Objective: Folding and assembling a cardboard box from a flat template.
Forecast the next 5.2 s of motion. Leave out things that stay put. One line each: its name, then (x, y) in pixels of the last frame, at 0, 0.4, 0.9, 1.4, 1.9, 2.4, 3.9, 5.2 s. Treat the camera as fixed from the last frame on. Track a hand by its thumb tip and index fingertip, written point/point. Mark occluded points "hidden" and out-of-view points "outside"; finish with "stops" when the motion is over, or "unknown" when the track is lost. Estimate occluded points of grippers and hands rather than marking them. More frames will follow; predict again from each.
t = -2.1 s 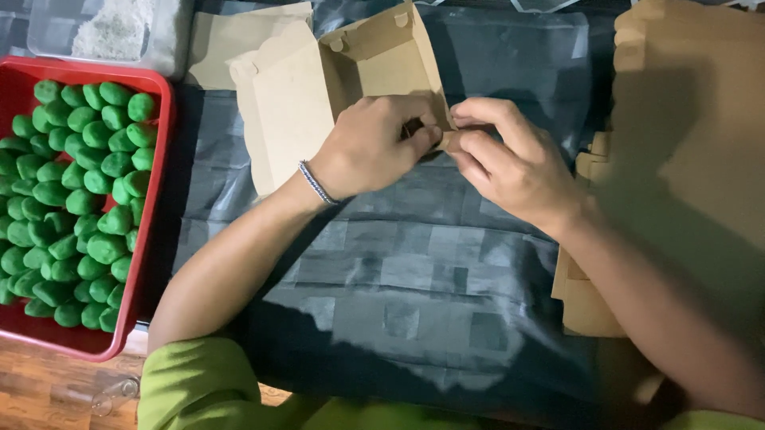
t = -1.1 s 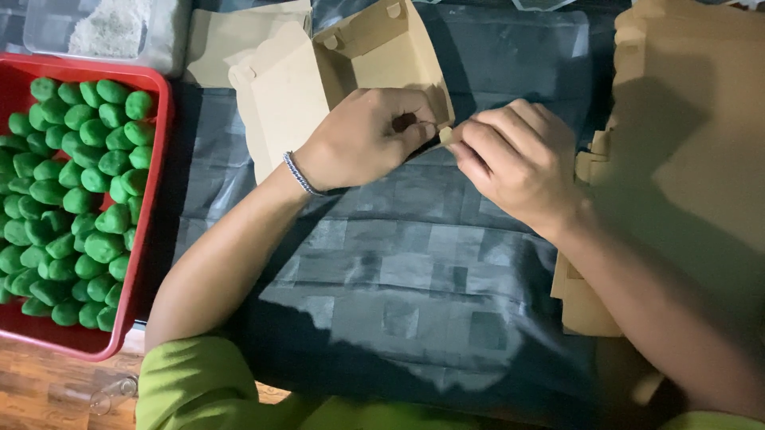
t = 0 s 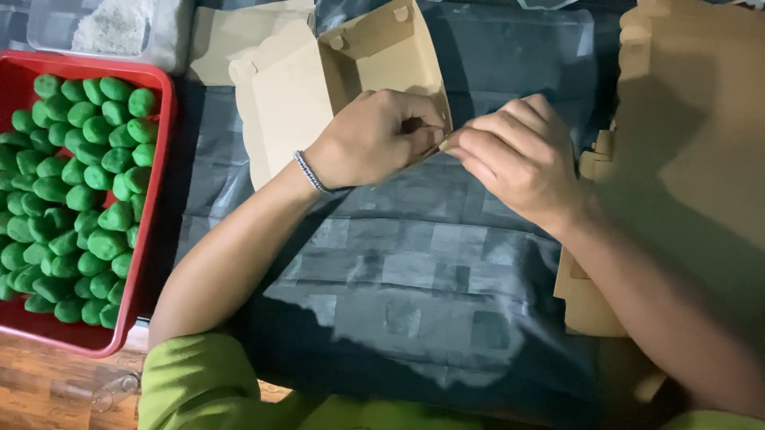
brown cardboard clamshell box: (336, 92) (336, 97) (334, 97) (366, 103) (369, 106) (398, 115) (377, 122) (380, 128)
left hand: (429, 131)/(441, 141) (436, 133)/(430, 149) (434, 138)/(422, 149) (372, 157)/(381, 154) (387, 152)/(378, 177) (440, 151)/(443, 137) (421, 152)/(443, 121) (418, 143)/(422, 110)
right hand: (448, 140)/(454, 140) (441, 148)/(446, 146) (443, 153)/(459, 156) (463, 134)/(462, 119) (425, 158)/(414, 162) (436, 164)/(438, 180) (453, 136)/(431, 145) (438, 163)/(442, 165)

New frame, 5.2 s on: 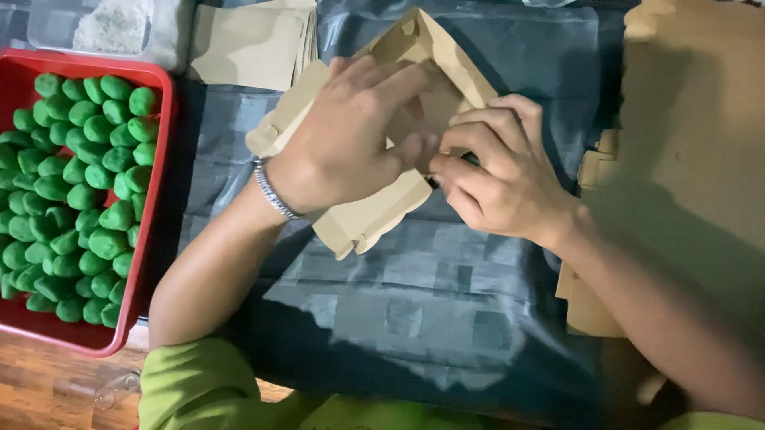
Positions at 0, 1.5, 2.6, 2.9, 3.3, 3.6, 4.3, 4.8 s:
brown cardboard clamshell box: (380, 125) (466, 53) (494, 29) (498, 27) (501, 33) stops
left hand: (419, 141)/(422, 107) (360, 83)/(390, 75) (507, 111)/(483, 6) (477, 90)/outside (458, 66)/outside (464, 57)/outside (472, 69)/outside (479, 70)/(504, 4)
right hand: (438, 161)/(442, 163) (422, 147)/(453, 100) (511, 53)/(500, 45) (516, 47)/(509, 32) (535, 40)/(537, 37) (499, 55)/(507, 57) (497, 55)/(504, 57) (493, 53)/(511, 57)

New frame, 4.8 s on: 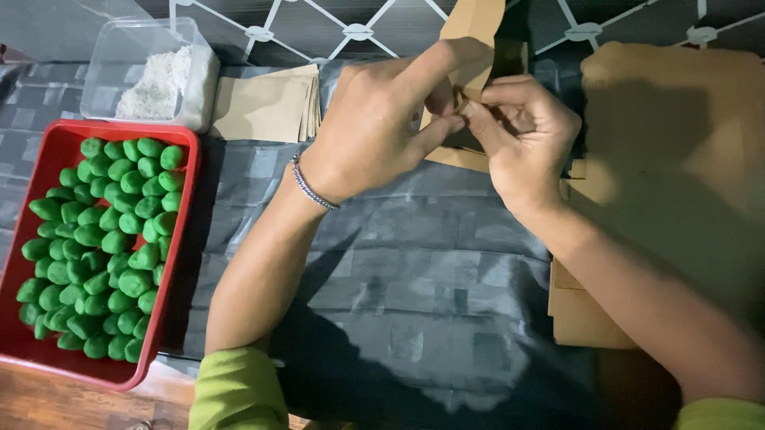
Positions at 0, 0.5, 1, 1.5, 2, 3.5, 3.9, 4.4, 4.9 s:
left hand: (452, 117)/(462, 68) (441, 105)/(469, 55) (445, 105)/(466, 55) (438, 100)/(459, 43) (450, 101)/(466, 39) (450, 95)/(472, 31) (451, 99)/(473, 31) (446, 108)/(481, 40) (442, 99)/(458, 66)
right hand: (465, 103)/(480, 105) (473, 104)/(477, 97) (471, 102)/(476, 100) (469, 106)/(472, 101) (477, 102)/(479, 102) (473, 94)/(480, 92) (477, 96)/(470, 88) (470, 101)/(472, 94) (470, 103)/(471, 85)

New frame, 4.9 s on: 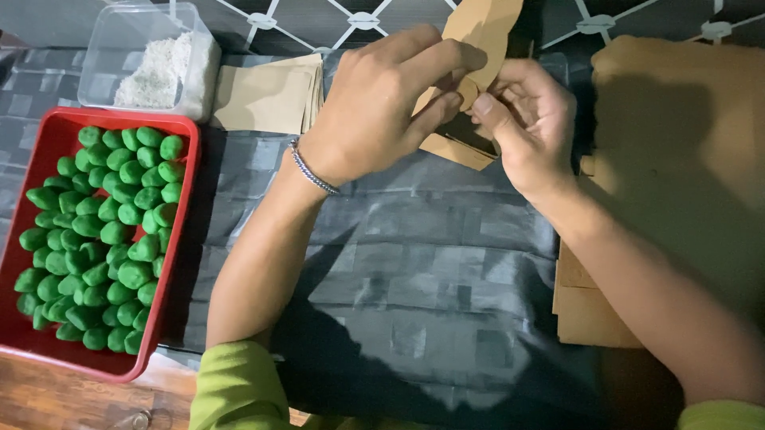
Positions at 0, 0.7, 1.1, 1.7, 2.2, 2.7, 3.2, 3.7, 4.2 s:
brown cardboard clamshell box: (473, 81) (472, 81) (472, 82) (469, 81) (448, 77) (438, 105) (427, 124) (438, 102) (441, 103)
left hand: (451, 92)/(468, 59) (460, 95)/(467, 64) (455, 88)/(462, 65) (448, 101)/(466, 58) (360, 56)/outside (413, 43)/outside (432, 71)/outside (510, 156)/(477, 103) (462, 76)/(460, 91)
right hand: (479, 97)/(479, 79) (478, 100)/(486, 95) (463, 110)/(480, 95) (468, 105)/(461, 106) (524, 71)/outside (490, 102)/(506, 90) (476, 115)/(500, 75) (435, 134)/(497, 69) (496, 122)/(507, 102)

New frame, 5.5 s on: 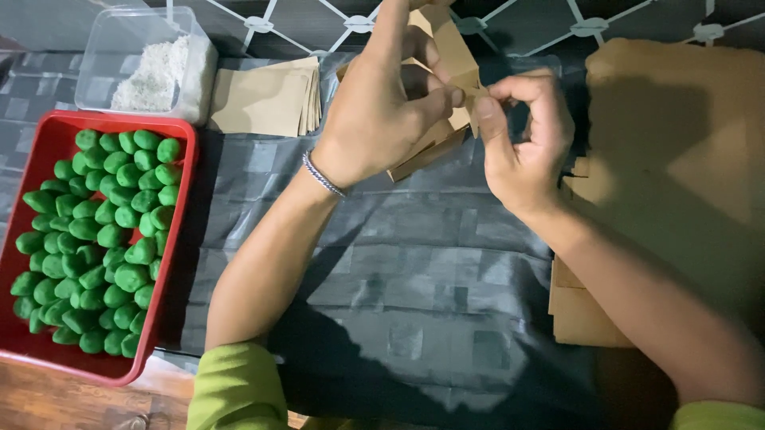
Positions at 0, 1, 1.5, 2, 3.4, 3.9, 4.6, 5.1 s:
brown cardboard clamshell box: (430, 90) (430, 86) (430, 82) (429, 83) (435, 69) (435, 68) (437, 122) (432, 133)
tan paper liner sheet: (257, 102) (257, 102) (257, 102) (257, 102) (257, 102) (257, 102) (257, 102) (273, 100)
left hand: (454, 93)/outside (445, 83)/(450, 8) (454, 87)/(447, 3) (461, 82)/outside (455, 82)/outside (465, 88)/outside (295, 58)/(280, 28) (284, 79)/(274, 87)
right hand: (486, 98)/(494, 96) (476, 92)/(492, 96) (481, 93)/(492, 96) (473, 100)/(486, 96) (453, 111)/(485, 90) (461, 109)/(502, 68) (502, 66)/(519, 37) (487, 73)/(503, 46)

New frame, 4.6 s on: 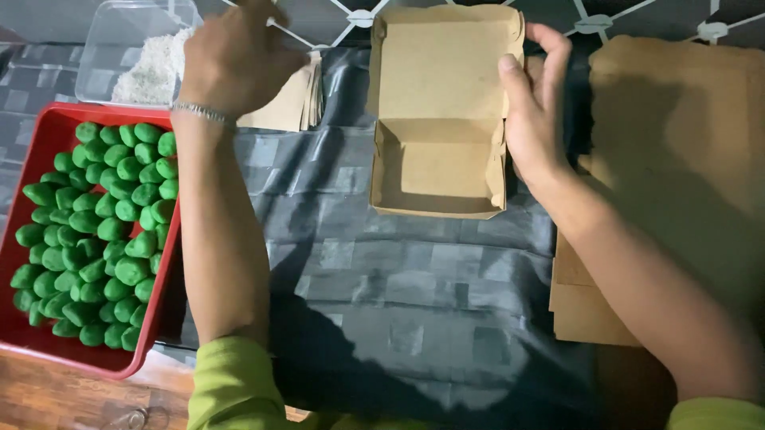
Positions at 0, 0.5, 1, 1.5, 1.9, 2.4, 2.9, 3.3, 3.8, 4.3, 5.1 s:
brown cardboard clamshell box: (441, 119) (436, 130) (439, 134) (439, 134) (439, 134) (439, 134) (440, 131) (439, 134) (443, 140) (445, 141) (421, 146)
tan paper liner sheet: (273, 105) (278, 95) (279, 39) (434, 136) (435, 182) (419, 184) (418, 179) (415, 180) (435, 192) (433, 192) (410, 202)
left hand: (299, 53)/(284, 23) (288, 74)/(277, 82) (251, 36)/(244, 37) (380, 84)/(401, 73) (382, 167)/(399, 119) (409, 147)/(412, 89) (373, 135)/(412, 102) (394, 131)/(429, 104) (377, 255)/(372, 226) (374, 215)/(371, 217) (360, 231)/(372, 216)
right hand: (508, 63)/(525, 34) (492, 71)/(508, 43) (533, 56)/(558, 19) (470, 102)/(476, 81) (435, 158)/(450, 155) (444, 185)/(468, 195) (444, 198)/(405, 209) (432, 196)/(390, 212) (469, 263)/(464, 218) (467, 236)/(474, 203) (455, 237)/(460, 222)

